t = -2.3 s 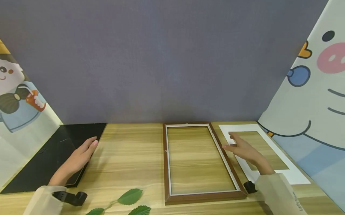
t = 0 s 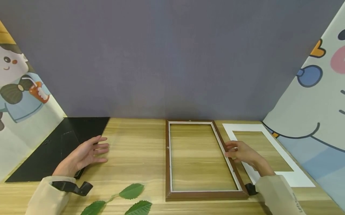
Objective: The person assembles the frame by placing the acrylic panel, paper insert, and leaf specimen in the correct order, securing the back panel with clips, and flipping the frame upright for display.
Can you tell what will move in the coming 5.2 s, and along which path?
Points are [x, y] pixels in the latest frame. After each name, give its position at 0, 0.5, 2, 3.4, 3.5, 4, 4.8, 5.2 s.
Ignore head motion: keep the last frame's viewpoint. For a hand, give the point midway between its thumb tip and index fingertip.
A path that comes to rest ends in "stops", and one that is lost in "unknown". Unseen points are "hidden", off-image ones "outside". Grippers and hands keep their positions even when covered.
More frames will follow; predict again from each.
left hand: [103, 138] [107, 138] [106, 142] [121, 153] [119, 152] [117, 151] [117, 167] [117, 168]

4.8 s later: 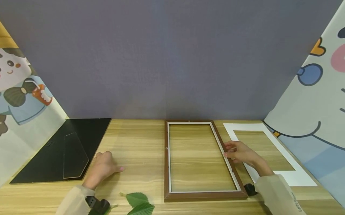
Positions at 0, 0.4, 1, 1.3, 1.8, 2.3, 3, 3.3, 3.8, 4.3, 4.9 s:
brown wooden picture frame: [198, 157] [198, 157] [198, 158] [198, 158] [198, 157] [196, 157] [193, 156] [192, 155] [190, 153] stops
clear acrylic sheet: [134, 154] [134, 154] [134, 154] [134, 153] [131, 150] [129, 146] [126, 143] [128, 142] [136, 143] [146, 144] [157, 144]
left hand: [118, 167] [117, 168] [108, 166] [107, 161] [100, 157] [93, 153] [90, 150] [94, 150] [103, 149] [114, 151] [125, 151]
right hand: [226, 151] [226, 151] [227, 152] [228, 153] [227, 152] [226, 151] [224, 151] [222, 150] [220, 148] stops

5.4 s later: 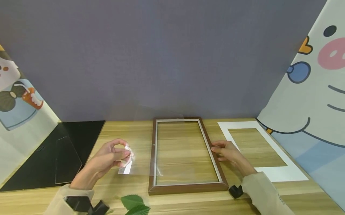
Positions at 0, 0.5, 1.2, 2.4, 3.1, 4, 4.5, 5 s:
clear acrylic sheet: [160, 144] [165, 143] [173, 144] [178, 145] [179, 145] [181, 147] [183, 149] [183, 150]
left hand: [129, 152] [136, 151] [147, 151] [154, 150] [155, 150] [158, 154] [160, 156] [161, 159]

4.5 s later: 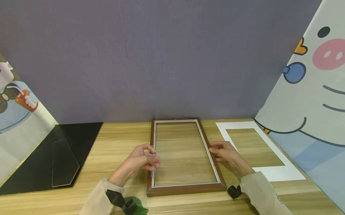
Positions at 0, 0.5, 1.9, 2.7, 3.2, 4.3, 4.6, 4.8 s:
left hand: [158, 157] [160, 160] [157, 169] [157, 169] [158, 174] [155, 169] [150, 168] [147, 169]

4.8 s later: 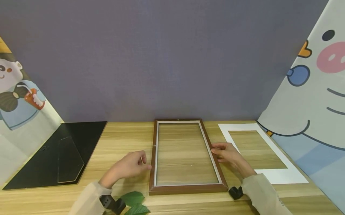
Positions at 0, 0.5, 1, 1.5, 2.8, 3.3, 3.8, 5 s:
left hand: [149, 168] [139, 169] [129, 173] [125, 177] [128, 182] [137, 182] [145, 187] [153, 192]
right hand: [214, 150] [214, 150] [214, 150] [214, 150] [218, 151] [229, 156] [249, 160] [291, 164]

